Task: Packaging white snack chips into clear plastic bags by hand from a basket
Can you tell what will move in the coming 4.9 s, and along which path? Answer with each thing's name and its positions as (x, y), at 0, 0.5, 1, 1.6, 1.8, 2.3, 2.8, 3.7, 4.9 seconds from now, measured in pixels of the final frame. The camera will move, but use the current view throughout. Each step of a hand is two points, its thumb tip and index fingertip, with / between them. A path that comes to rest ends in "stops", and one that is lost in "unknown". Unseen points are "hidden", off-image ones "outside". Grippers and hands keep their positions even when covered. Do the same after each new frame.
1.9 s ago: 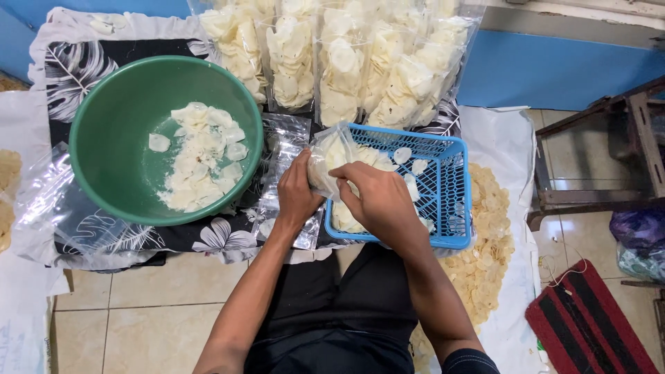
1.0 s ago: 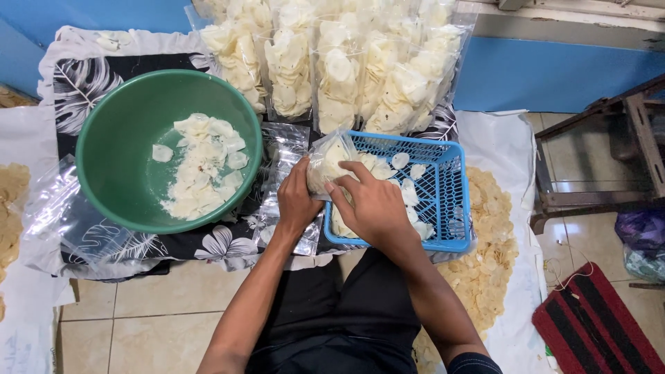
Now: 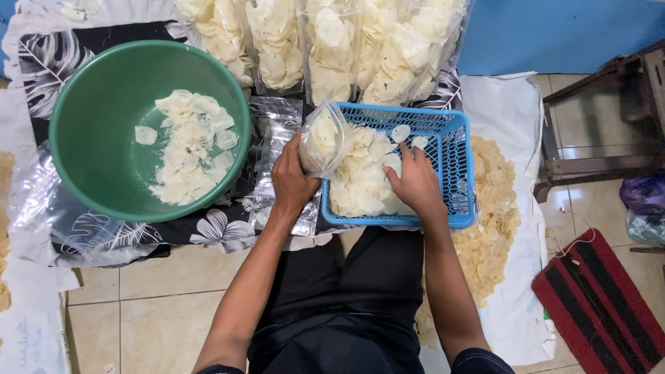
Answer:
round white chip: hidden (386, 157) (368, 129) hidden hidden hidden hidden hidden hidden
right hand: (387, 168)/(402, 147) (387, 165)/(386, 160) (356, 139)/(362, 124) (334, 134)/(338, 132) (328, 121)/(332, 125) (334, 147)/(333, 137) (337, 135)/(342, 134) (331, 183)/(326, 149) (330, 184)/(347, 154)

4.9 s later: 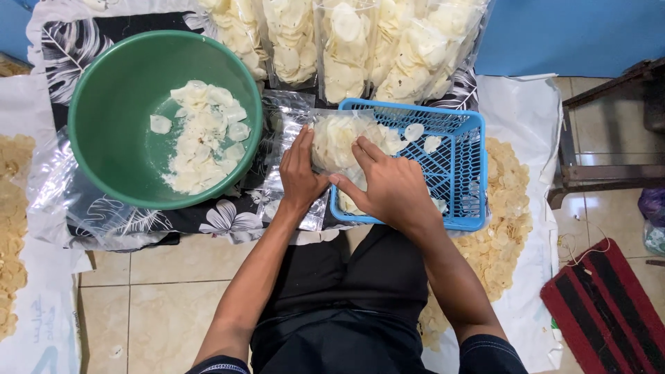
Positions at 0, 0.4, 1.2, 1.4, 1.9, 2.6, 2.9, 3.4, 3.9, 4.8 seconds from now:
clear plastic bag filled with white chips: (338, 142) (334, 142) (334, 139) (335, 140) (331, 141) (329, 144) (330, 146) (306, 86) (333, 77) (359, 68)
blue plastic basket of chips: (409, 164) (409, 164) (409, 164) (409, 164) (409, 164) (409, 164) (409, 164) (403, 164) (395, 182) (392, 185)
round white chip: hidden hidden (389, 149) (360, 143) hidden hidden hidden hidden hidden hidden
left hand: (336, 156)/(314, 129) (332, 152)/(310, 130) (330, 151)/(311, 130) (329, 151)/(311, 131) (322, 155)/(312, 132) (319, 157)/(312, 132) (322, 155)/(310, 131) (305, 121)/(291, 100) (327, 109)/(313, 79) (303, 167)/(271, 135)
right hand: (338, 179)/(356, 149) (388, 166)/(378, 150) (404, 150)/(394, 135) (378, 147)/(380, 139) (347, 134)/(337, 138) (336, 137)/(326, 139) (349, 132)/(329, 129) (362, 221)/(363, 197) (355, 242)/(355, 235) (353, 239)/(351, 236)

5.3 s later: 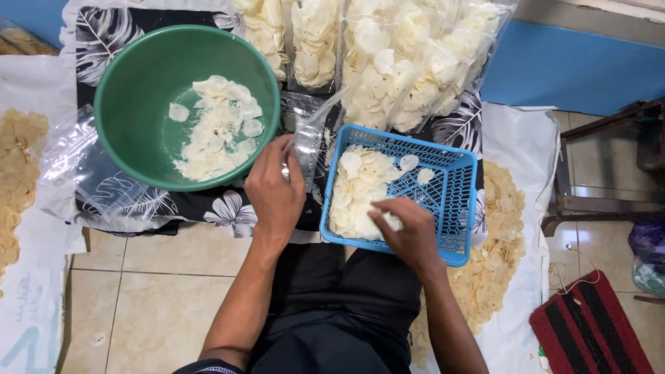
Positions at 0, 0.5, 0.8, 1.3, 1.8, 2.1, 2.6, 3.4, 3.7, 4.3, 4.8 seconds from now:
empty clear plastic bag: (310, 130) (306, 151) (332, 240) (383, 146) (395, 175) (403, 178) (407, 193) (433, 192) (475, 197) (491, 203) (493, 194)
left hand: (290, 151)/(294, 139) (289, 154)/(286, 143) (318, 190)/(309, 157) (387, 195)/(364, 160) (376, 221)/(367, 199) (376, 228)/(373, 207) (360, 207)/(354, 207) (405, 240)/(410, 231) (418, 257)/(416, 255) (399, 236)/(396, 234) (405, 240)/(402, 243)
right hand: (370, 211)/(372, 205) (373, 129)/(372, 124) (410, 112)/(367, 121) (384, 189)/(389, 185) (359, 222)/(364, 221) (369, 223)/(364, 214) (395, 214)/(403, 227) (411, 222)/(402, 189) (443, 209)/(441, 165) (401, 226)/(428, 190) (425, 213)/(435, 176)

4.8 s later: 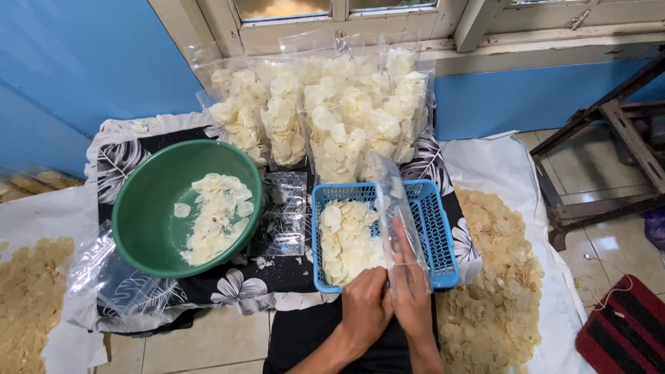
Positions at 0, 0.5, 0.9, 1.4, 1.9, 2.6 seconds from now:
empty clear plastic bag: (399, 226) (421, 244) (414, 264) (382, 330) (368, 340) (354, 282)
left hand: (389, 286)/(385, 289) (414, 307)/(404, 310) (418, 336)/(407, 336) outside/(404, 292) (349, 361)/(367, 299) (332, 308)/(327, 283)
right hand: (394, 256)/(395, 223) (423, 226)/(427, 196) (383, 222)/(383, 201) (382, 361)/(366, 318) (385, 362)/(354, 337) (372, 336)/(376, 328)

